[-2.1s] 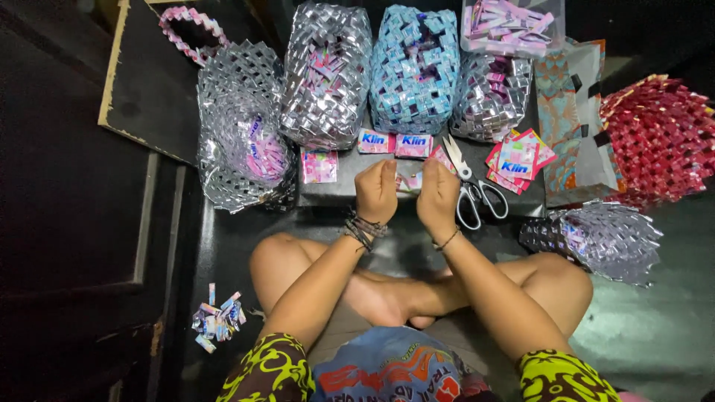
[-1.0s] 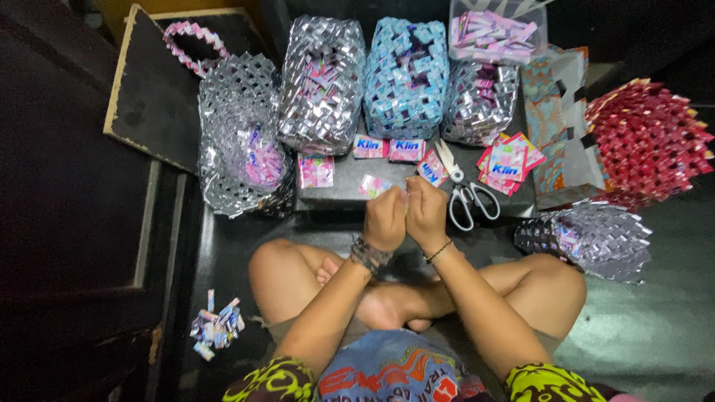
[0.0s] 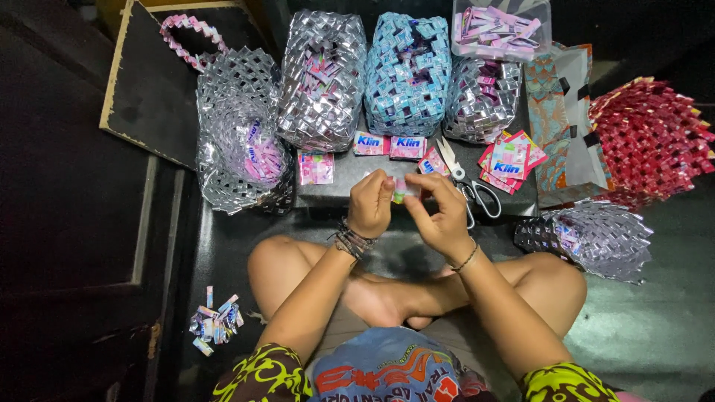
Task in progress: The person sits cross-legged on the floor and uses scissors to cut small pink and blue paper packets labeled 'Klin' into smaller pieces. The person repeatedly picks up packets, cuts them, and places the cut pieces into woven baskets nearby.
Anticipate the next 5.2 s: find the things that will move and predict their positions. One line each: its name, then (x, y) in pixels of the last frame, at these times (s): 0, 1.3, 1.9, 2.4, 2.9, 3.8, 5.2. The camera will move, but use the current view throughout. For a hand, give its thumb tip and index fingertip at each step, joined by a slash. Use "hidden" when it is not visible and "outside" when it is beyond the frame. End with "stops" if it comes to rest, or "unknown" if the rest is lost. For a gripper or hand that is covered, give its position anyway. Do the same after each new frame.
left hand: (390, 179)/(385, 198) (389, 186)/(389, 198) (393, 188)/(401, 197) (387, 184)/(388, 205) (388, 183)/(381, 202) (389, 187)/(384, 203) (388, 180)/(387, 198)
right hand: (406, 196)/(408, 178) (386, 201)/(395, 211) (407, 188)/(408, 197) (406, 188)/(404, 194) (427, 190)/(413, 175) (408, 194)/(410, 193) (426, 186)/(422, 201)

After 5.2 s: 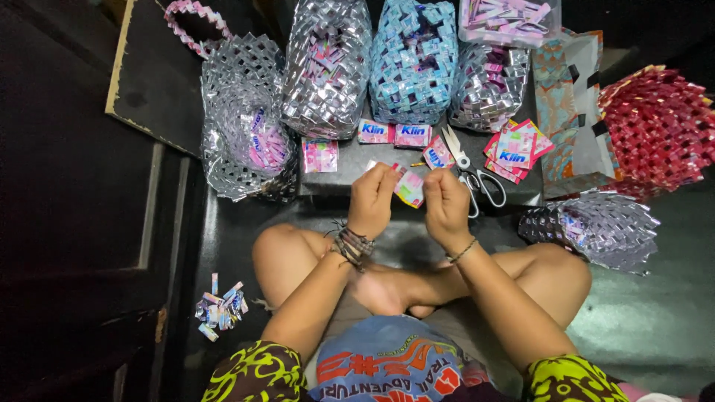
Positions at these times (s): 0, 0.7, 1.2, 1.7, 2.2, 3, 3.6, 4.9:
small pink Klin packet piece: (409, 185) (403, 180) (404, 182) (403, 184) (400, 187) (404, 194) (406, 202) (404, 206)
left hand: (393, 169)/(392, 187) (402, 191)/(403, 191) (390, 186)/(396, 191) (393, 189)/(395, 189) (393, 192)/(382, 165) (399, 194)/(396, 174) (385, 192)/(385, 189) (399, 199)/(403, 210)
right hand: (431, 175)/(427, 191) (425, 182)/(422, 186) (421, 187)/(418, 189) (421, 188)/(421, 189) (413, 197)/(411, 198) (422, 198)/(425, 197) (407, 202)/(410, 193) (401, 209)/(402, 212)

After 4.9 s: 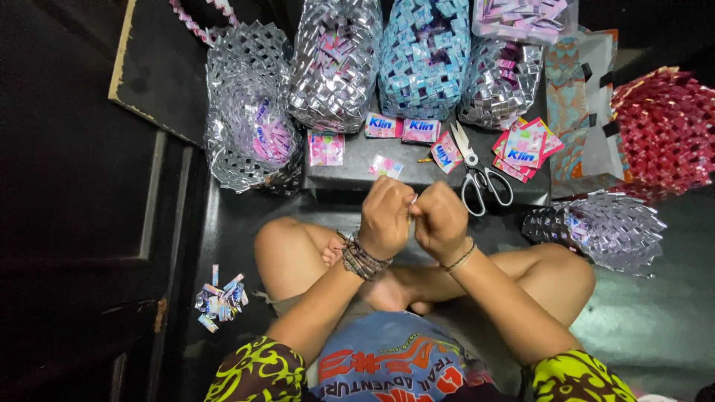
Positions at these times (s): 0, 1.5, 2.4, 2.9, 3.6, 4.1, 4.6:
left hand: (409, 195)/(412, 206) (414, 194)/(417, 206) (413, 210)/(411, 208) (417, 203)/(419, 210) (409, 202)/(407, 207) (406, 195)/(399, 198) (411, 198)/(402, 202)
right hand: (409, 205)/(410, 208) (412, 225)/(416, 230) (405, 190)/(422, 213) (412, 221)/(429, 231) (449, 209)/(443, 207) (429, 203)/(428, 187) (421, 199)/(418, 192)

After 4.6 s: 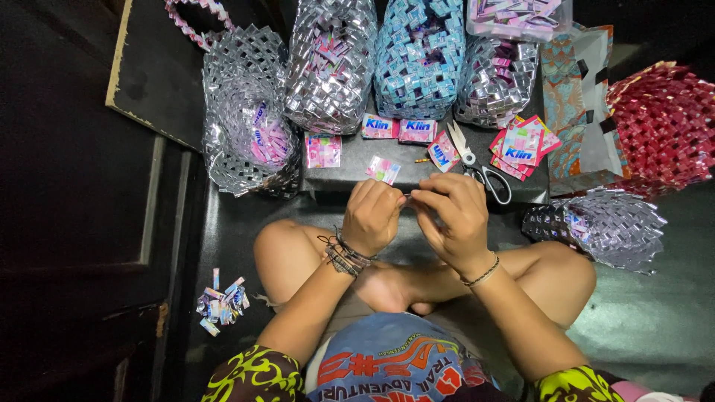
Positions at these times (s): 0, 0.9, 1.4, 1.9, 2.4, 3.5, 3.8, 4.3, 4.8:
left hand: (406, 199)/(398, 203) (399, 187)/(396, 199) (395, 186)/(394, 199) (390, 182)/(393, 197) (395, 190)/(396, 205) (407, 197)/(400, 209) (404, 191)/(399, 198) (398, 186)/(401, 197) (381, 177)/(392, 191)
right hand: (416, 200)/(414, 193) (407, 189)/(408, 187) (406, 193)/(404, 185) (407, 192)/(403, 184) (405, 194)/(410, 193) (413, 204)/(418, 202) (416, 201)/(419, 201) (410, 197)/(413, 190) (397, 206)/(393, 209)

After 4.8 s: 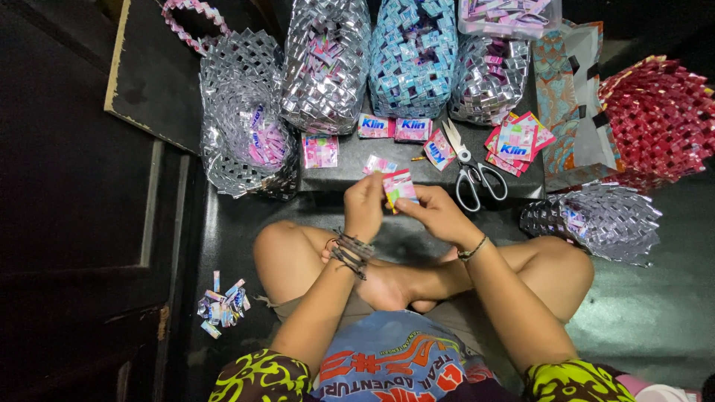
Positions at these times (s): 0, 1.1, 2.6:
black and white scissors: (467, 162) (465, 163) (457, 213)
left hand: (379, 176)/(390, 189) (403, 179)/(414, 189) (413, 197)/(427, 210)
right hand: (395, 204)/(391, 207) (469, 191)/(476, 169) (468, 241)/(462, 209)

